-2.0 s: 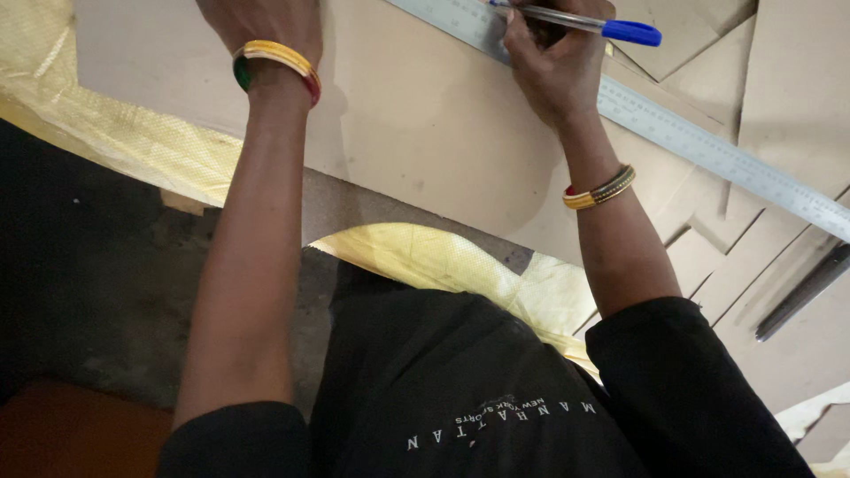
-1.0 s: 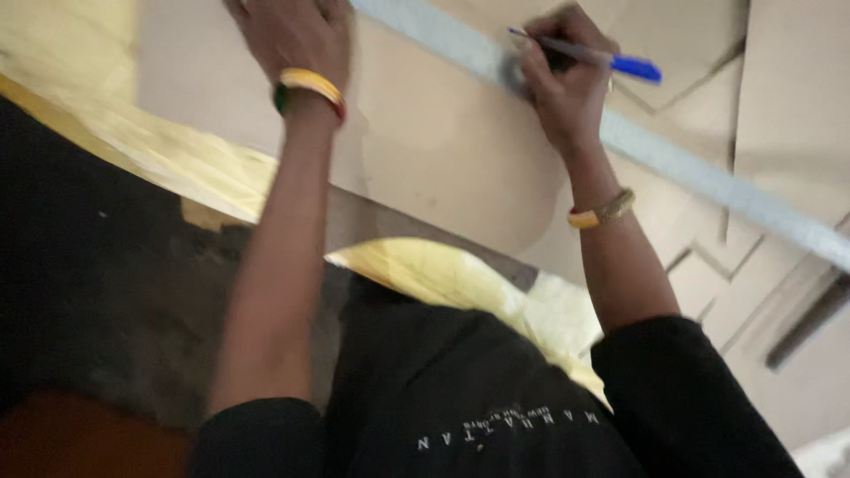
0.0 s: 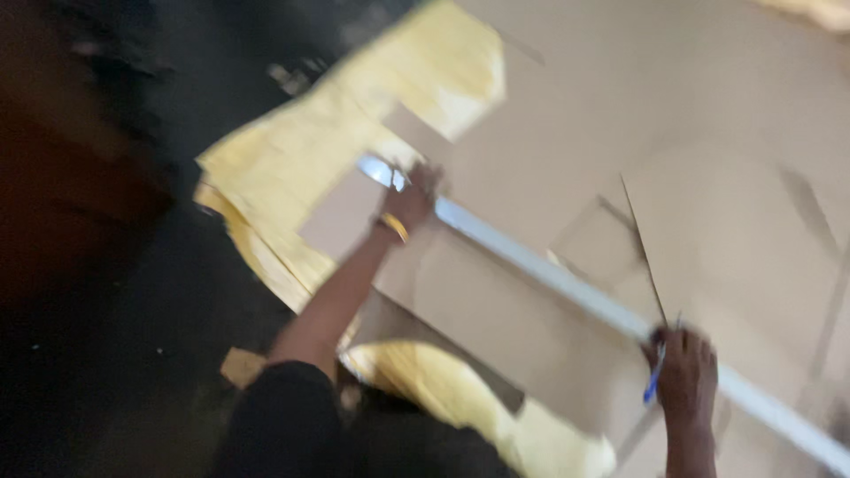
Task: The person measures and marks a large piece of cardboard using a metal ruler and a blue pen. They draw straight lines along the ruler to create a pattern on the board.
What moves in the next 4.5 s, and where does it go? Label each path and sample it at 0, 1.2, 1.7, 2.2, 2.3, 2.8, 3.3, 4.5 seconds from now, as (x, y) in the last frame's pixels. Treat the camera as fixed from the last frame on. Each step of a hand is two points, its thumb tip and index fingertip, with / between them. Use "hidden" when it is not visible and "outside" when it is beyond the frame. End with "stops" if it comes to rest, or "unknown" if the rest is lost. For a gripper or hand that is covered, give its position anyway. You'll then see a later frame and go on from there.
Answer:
long metal ruler: (611, 313) (624, 392) (507, 369) (544, 383) (551, 367) (601, 345) (588, 321) (586, 324)
blue ballpoint pen: (659, 365) outside outside (766, 471) (754, 462) (690, 410) (711, 406) (708, 419)
metal scissors: (811, 472) (811, 472) outside hidden hidden hidden hidden hidden
left hand: (439, 190)/(445, 152) (444, 264)/(452, 236) (399, 298)/(414, 239) (425, 317)/(442, 266) (446, 302)/(458, 249) (467, 290)/(481, 223) (443, 284)/(460, 247) (437, 281)/(441, 241)
right hand: (640, 342)/(664, 330) outside outside unknown

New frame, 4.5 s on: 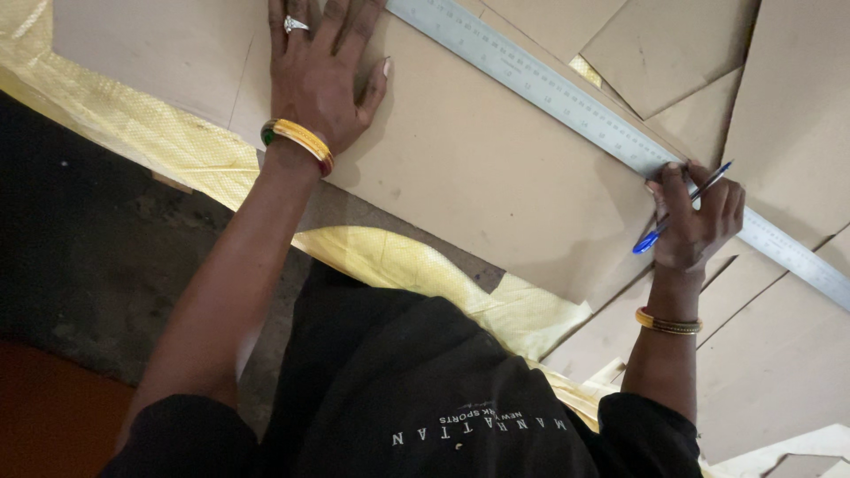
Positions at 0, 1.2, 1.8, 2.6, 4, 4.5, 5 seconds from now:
long metal ruler: (584, 117) (590, 116) (610, 105) (623, 125) (614, 124) (608, 131) (592, 126)
blue ballpoint pen: (683, 208) (682, 205) (689, 181) (559, 17) outside (563, 22) (546, 32)
left hand: (379, 65)/outside (384, 57)/outside (409, 37)/outside (454, 82)/(461, 0) (493, 114)/(494, 41) (462, 112)/(467, 32) (443, 107)/(452, 25)
right hand: (648, 189)/(668, 172) (647, 183)/(667, 170) (672, 166)/(675, 150) outside outside outside (477, 5)/(484, 5)

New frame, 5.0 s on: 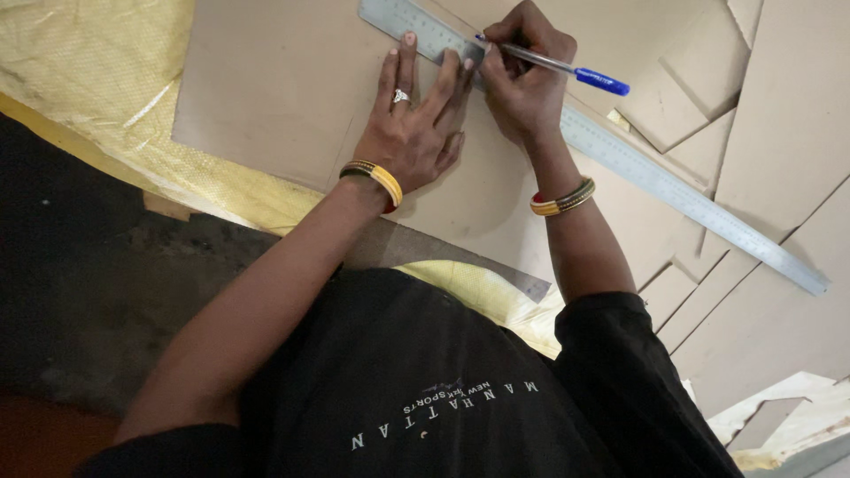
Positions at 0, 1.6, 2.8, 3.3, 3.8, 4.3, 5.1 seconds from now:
long metal ruler: (598, 143) (605, 141) (613, 104) (664, 142) (659, 143) (662, 149) (663, 170)
blue ballpoint pen: (555, 65) (568, 54) (658, 162) (705, 189) (711, 198) (716, 204) (697, 226)
left hand: (459, 130)/(467, 59) (476, 128)/(483, 59) (412, 44)/(372, 24) (476, 110)/(493, 38) (470, 116)/(492, 47) (478, 118)/(500, 53) (460, 130)/(475, 68)
right hand: (491, 42)/(498, 43) (502, 39)/(506, 39) (664, 154)/(677, 131) (704, 190)/(716, 173) (720, 185)/(718, 180) (718, 192)/(723, 185) (700, 218)/(715, 209)

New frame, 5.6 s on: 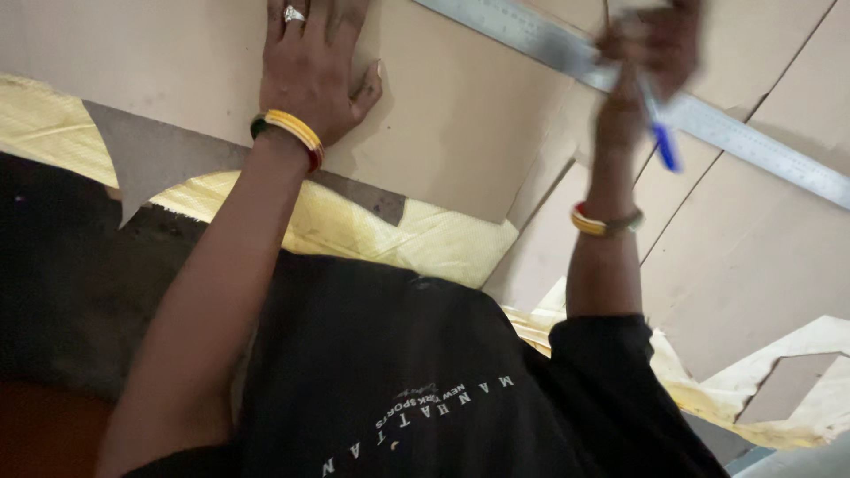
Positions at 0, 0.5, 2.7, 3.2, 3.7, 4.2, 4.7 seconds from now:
long metal ruler: (598, 66) (638, 86) (622, 61) (626, 62) (635, 65) (670, 92) (629, 97)
blue ballpoint pen: (653, 113) (651, 8) hidden hidden outside (601, 84) (567, 95)
rectangular cardboard sheet: (272, 66) (272, 66) (272, 66) (272, 66) (272, 66) (252, 13) (289, 72)
left hand: (369, 67)/outside (384, 78)/(369, 38) (431, 64)/(419, 17) (430, 64)/(419, 15) (422, 58)/outside outside (205, 105)/(140, 27)
right hand: (642, 33)/(652, 7) (540, 10)/(575, 8) unknown

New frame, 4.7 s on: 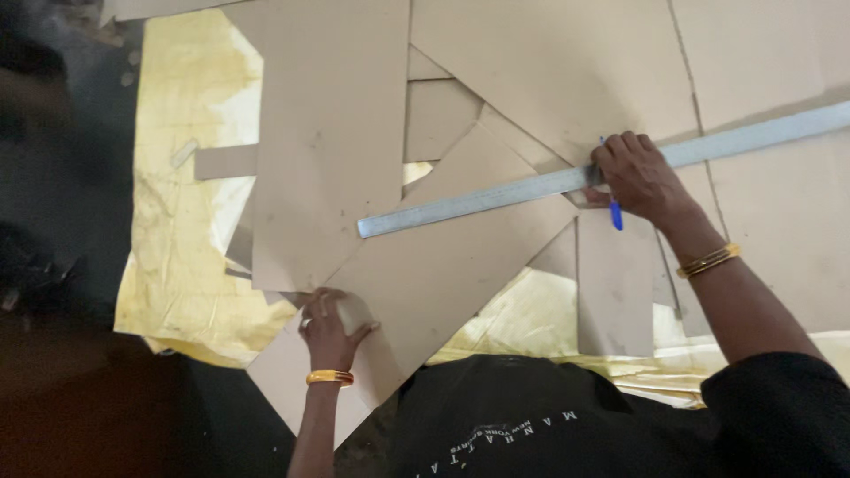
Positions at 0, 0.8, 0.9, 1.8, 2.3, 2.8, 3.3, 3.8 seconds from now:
long metal ruler: (664, 157) (611, 93) (610, 96) (594, 180) (526, 163) (509, 167) (491, 177) (455, 189)
blue ballpoint pen: (611, 186) (695, 136) (701, 134) (594, 196) (491, 179) (490, 186) (481, 193) (461, 204)
rectangular cardboard sheet: (405, 272) (253, 169) (254, 170) (373, 223) stops
left hand: (369, 324)/(330, 293) (297, 280)/(283, 276) (371, 242)/(358, 261) (384, 225)/(380, 188) (308, 203)/(296, 173) (309, 204)/(285, 179) (305, 215)/(277, 186) (275, 236)/(259, 203)
right hand: (587, 193)/(604, 163) (647, 123)/(686, 93) (651, 122)/(689, 96) (560, 193)/(574, 168) (462, 183)/(473, 156) (459, 190)/(472, 161) (448, 195)/(466, 172) (430, 203)/(450, 181)

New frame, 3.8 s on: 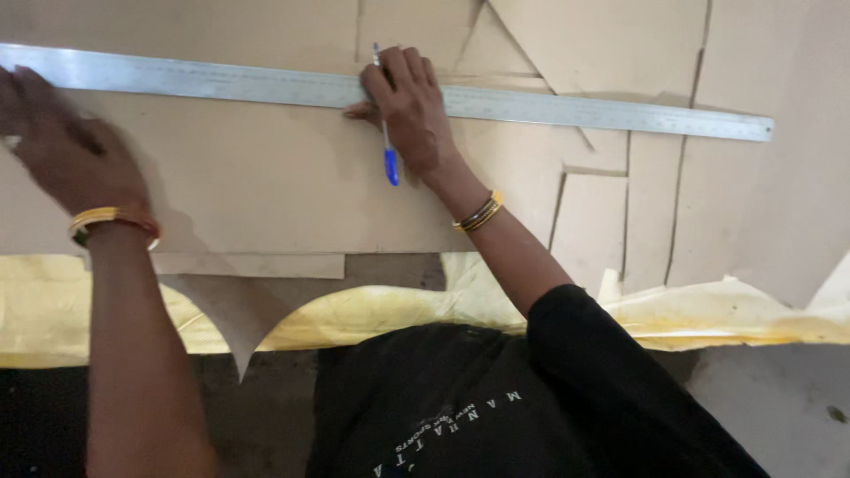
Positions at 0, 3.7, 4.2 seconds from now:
long metal ruler: (372, 93) (467, 73) (461, 92)
blue ballpoint pen: (385, 119) (464, 67) (454, 116)
left hand: (70, 138)/(18, 76) (214, 93)/(199, 112) (234, 129)/(198, 75)
right hand: (343, 112)/(372, 84) (425, 13)/(424, 11) (417, 113)/(427, 73)

